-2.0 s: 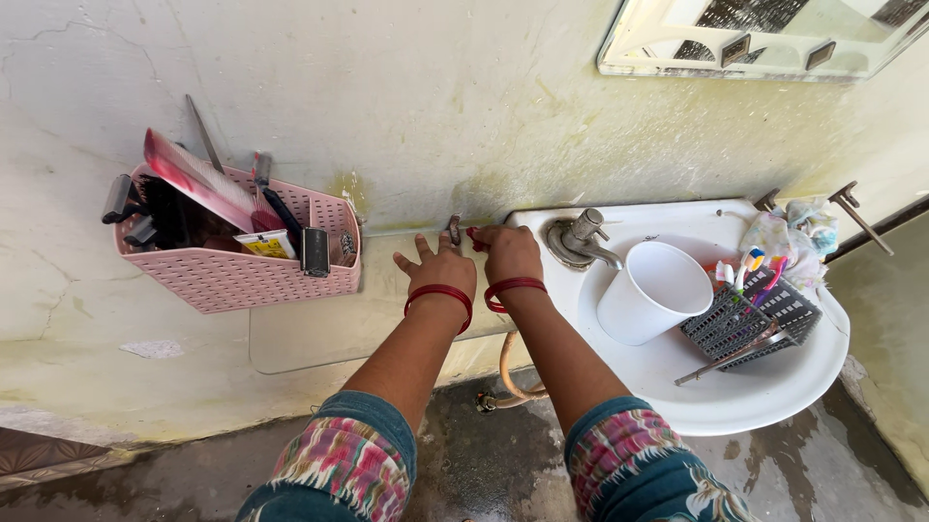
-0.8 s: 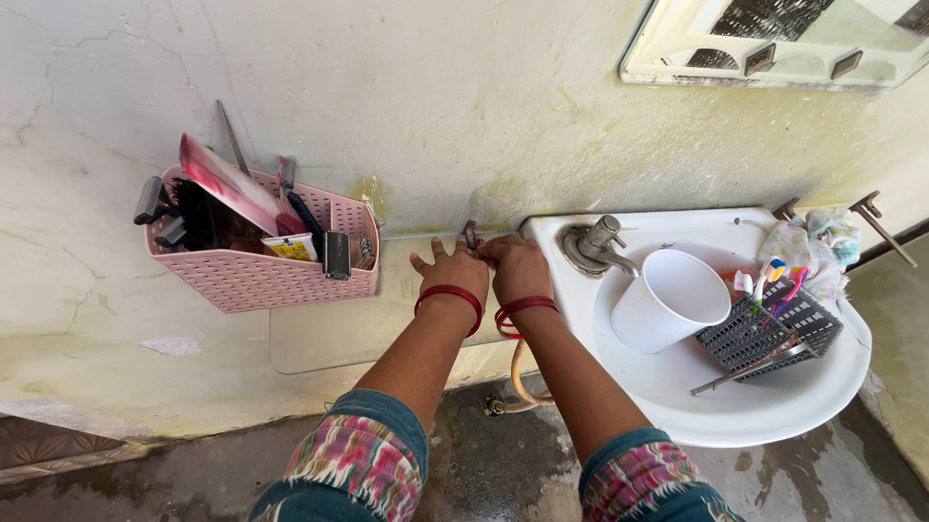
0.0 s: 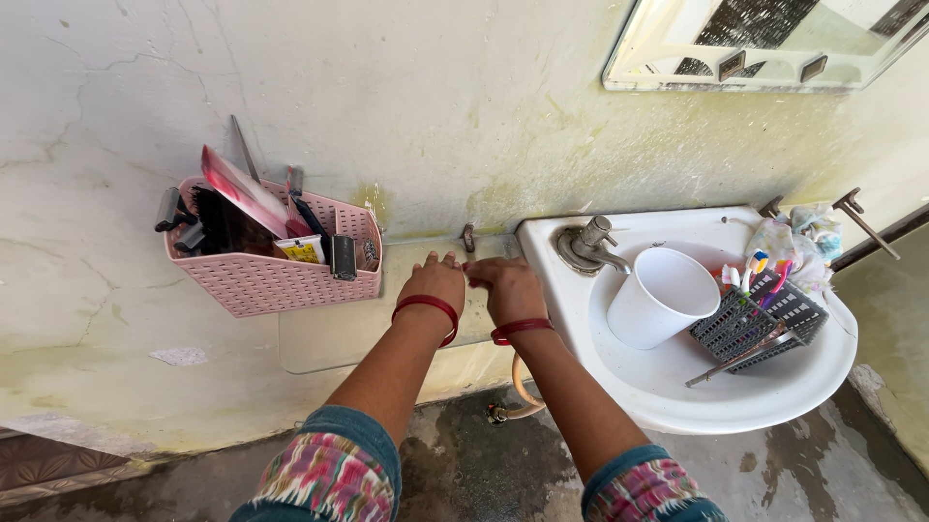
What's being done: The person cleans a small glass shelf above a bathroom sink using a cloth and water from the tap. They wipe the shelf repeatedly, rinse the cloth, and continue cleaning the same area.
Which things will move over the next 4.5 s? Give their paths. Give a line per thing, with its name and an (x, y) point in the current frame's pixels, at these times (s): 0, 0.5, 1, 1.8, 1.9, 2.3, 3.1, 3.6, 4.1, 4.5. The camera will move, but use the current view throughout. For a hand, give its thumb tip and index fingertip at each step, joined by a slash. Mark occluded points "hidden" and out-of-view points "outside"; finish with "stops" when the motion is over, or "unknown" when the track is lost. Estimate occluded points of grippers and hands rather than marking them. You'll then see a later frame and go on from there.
small red cloth: (470, 273) (480, 267) (490, 277) (479, 293) (486, 293) (514, 275) (494, 256) (480, 259) (484, 234) (488, 284)
left hand: (448, 280)/(453, 264) (446, 279)/(451, 262) (446, 284)/(447, 267) (446, 286)/(449, 270) (446, 283)/(446, 270) (447, 292)/(453, 272) (472, 323)/(466, 285) (466, 341)/(470, 281) (467, 338)/(464, 265) (469, 339)/(461, 265)
right hand: (485, 277)/(476, 273) (489, 277)/(476, 270) (494, 284)/(482, 276) (500, 300)/(480, 291) (503, 303)/(482, 294) (515, 284)/(513, 269) (507, 267)/(494, 260) (505, 265)/(482, 254) (501, 254)/(481, 240) (498, 288)/(490, 286)

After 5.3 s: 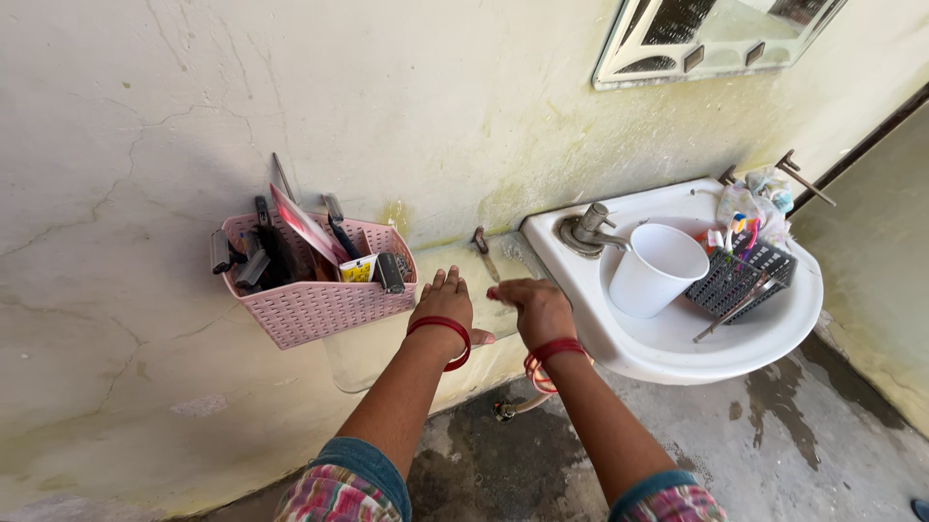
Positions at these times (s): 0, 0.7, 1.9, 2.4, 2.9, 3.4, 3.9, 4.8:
small red cloth: (493, 293) (479, 285) (477, 264) (472, 252) (471, 248) (462, 244) (458, 247) (467, 244)
left hand: (490, 346)/(457, 277) (480, 353)/(453, 274) (480, 355)/(452, 273) (479, 359)/(456, 278) (482, 357)/(456, 275) (478, 357)/(461, 277) (475, 357)/(443, 271) (450, 300)/(451, 270)
right hand: (501, 294)/(482, 294) (495, 291)/(477, 289) (484, 273)/(472, 264) (476, 258)/(471, 256) (474, 257)/(475, 254) (461, 256)/(462, 251) (461, 256)/(459, 251) (473, 250)/(477, 251)

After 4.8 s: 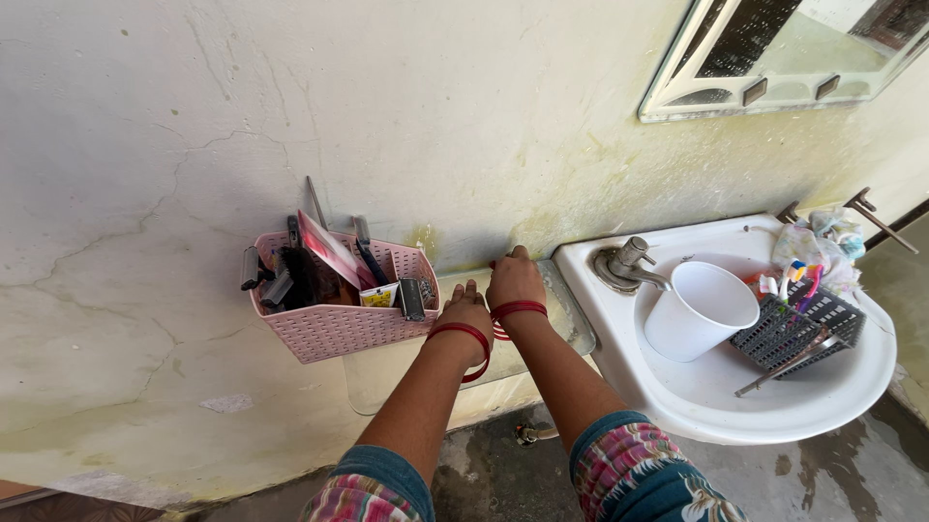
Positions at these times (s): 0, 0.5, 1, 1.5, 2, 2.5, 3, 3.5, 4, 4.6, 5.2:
small red cloth: (493, 265) (495, 268) (507, 296) (499, 325) (515, 319) (510, 332) (537, 325) (523, 349) (494, 351) (499, 357) (525, 331)
left hand: (471, 321)/(475, 290) (474, 323)/(475, 288) (469, 317)/(472, 287) (470, 315)/(470, 287) (469, 315)/(470, 288) (468, 315)/(468, 287) (467, 327)/(471, 324) (471, 345)/(479, 342) (466, 340)/(467, 325) stops
right hand: (499, 272)/(503, 273) (499, 276)/(501, 274) (509, 301)/(501, 294) (512, 323)/(499, 317) (521, 322)/(508, 316) (522, 327)/(509, 323) (549, 327)/(538, 319) (533, 345)/(520, 341) (511, 352)/(502, 349) (512, 352)/(503, 349) (534, 335)/(525, 333)

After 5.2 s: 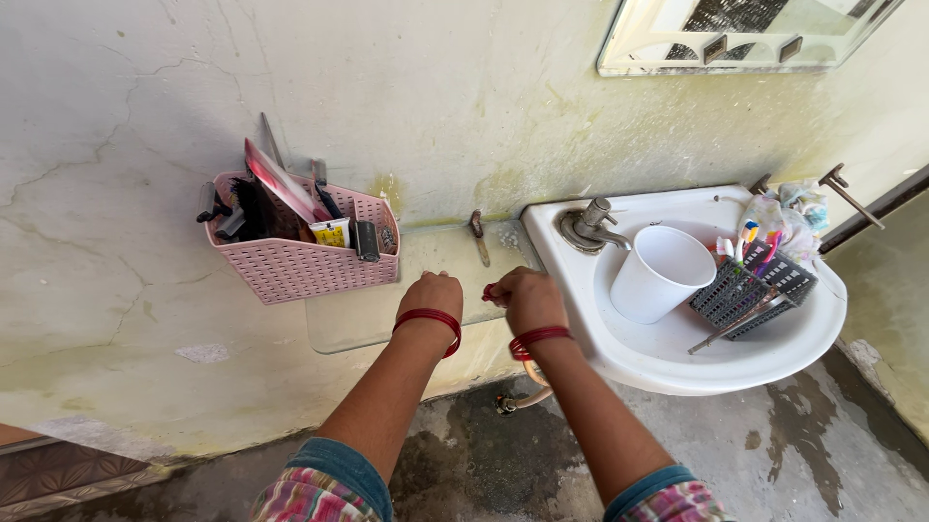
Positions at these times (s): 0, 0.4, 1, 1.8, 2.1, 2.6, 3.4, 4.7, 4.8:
small red cloth: (491, 293) (510, 283) (513, 278) (512, 277) (509, 286) (527, 273) (525, 262) (479, 269) (491, 266)
left hand: (439, 299)/(439, 289) (439, 304)/(443, 297) (445, 309)/(448, 305) (447, 312)/(451, 306) (450, 307)/(452, 306) (451, 312)/(454, 312) (454, 309)/(454, 309) (459, 304)/(455, 282) (458, 303)/(455, 277)
right hand: (499, 297)/(491, 294) (518, 293)/(512, 287) (524, 284)/(513, 274) (518, 287)/(501, 277) (519, 294)/(503, 283) (542, 286)/(529, 273) (535, 274)/(524, 273) (505, 275)/(486, 267) (505, 272)/(483, 261)

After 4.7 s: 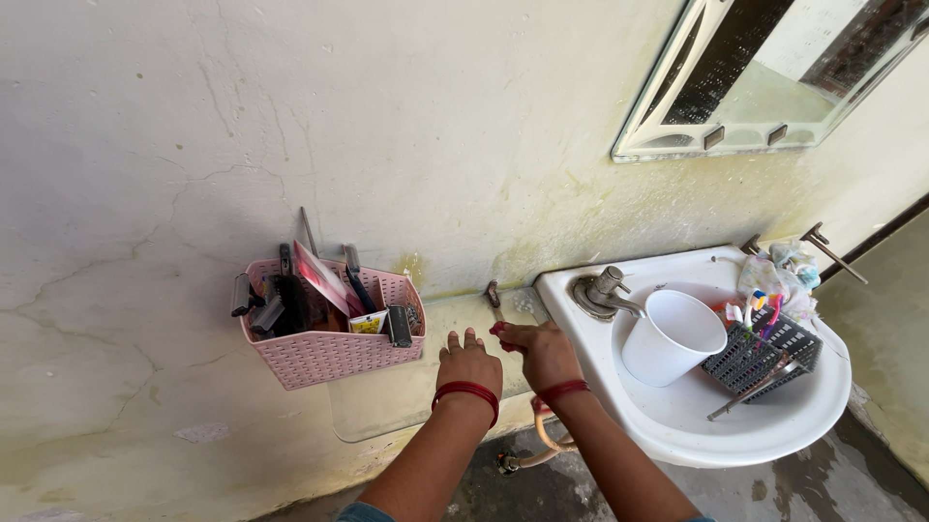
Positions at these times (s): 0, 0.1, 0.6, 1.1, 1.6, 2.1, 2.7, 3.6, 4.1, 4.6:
small red cloth: (501, 332) (512, 329) (484, 326) hidden hidden hidden hidden hidden hidden (613, 325)
pink plastic basket of toiletries: (332, 328) (332, 328) (332, 328) (338, 324) (339, 322) (387, 319) (527, 292) (512, 303) (503, 310) (512, 308)
left hand: (481, 367)/(475, 344) (480, 366)/(475, 340) (482, 352)/(474, 329) (455, 324)/(443, 316) (437, 324)/(426, 318) (475, 348)/(468, 342) (593, 354)/(586, 345) (580, 369)/(572, 359) (564, 371)/(562, 359) (584, 348)/(588, 327)
right hand: (527, 338)/(507, 330) (527, 335)/(505, 324) (498, 341)/(487, 333) (482, 330)/(472, 318) (437, 332)/(434, 318) (485, 339)/(482, 322) (604, 360)/(607, 339) (587, 381)/(589, 374) (581, 379)/(586, 354) (593, 352)/(614, 332)

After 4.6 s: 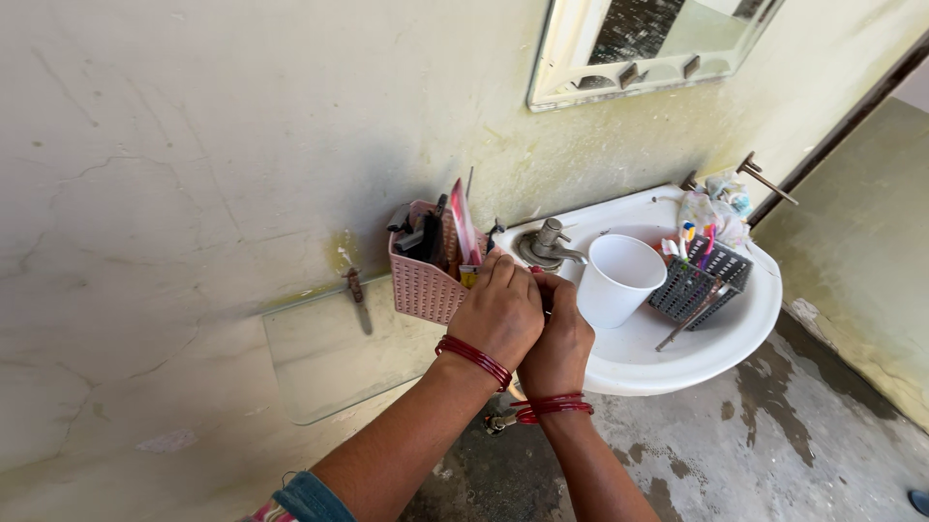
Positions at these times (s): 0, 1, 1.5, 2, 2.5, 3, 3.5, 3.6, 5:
small red cloth: (537, 271) (365, 288) (379, 306) (380, 300) (377, 291) (383, 281) (384, 287) (385, 286) (359, 301)
left hand: (516, 298)/(518, 277) (353, 318)/(351, 290) (367, 343)/(367, 322) (364, 340)/(362, 321) (351, 341)/(353, 321) (343, 343)/(353, 319) (341, 341)/(345, 314) stops
right hand: (521, 300)/(538, 278) (375, 313)/(365, 305) (389, 332)/(378, 313) (384, 328)/(375, 314) (380, 327)/(382, 310) (368, 316)/(379, 297) (377, 322)/(382, 304) (376, 322)/(382, 302) (370, 337)/(352, 310)

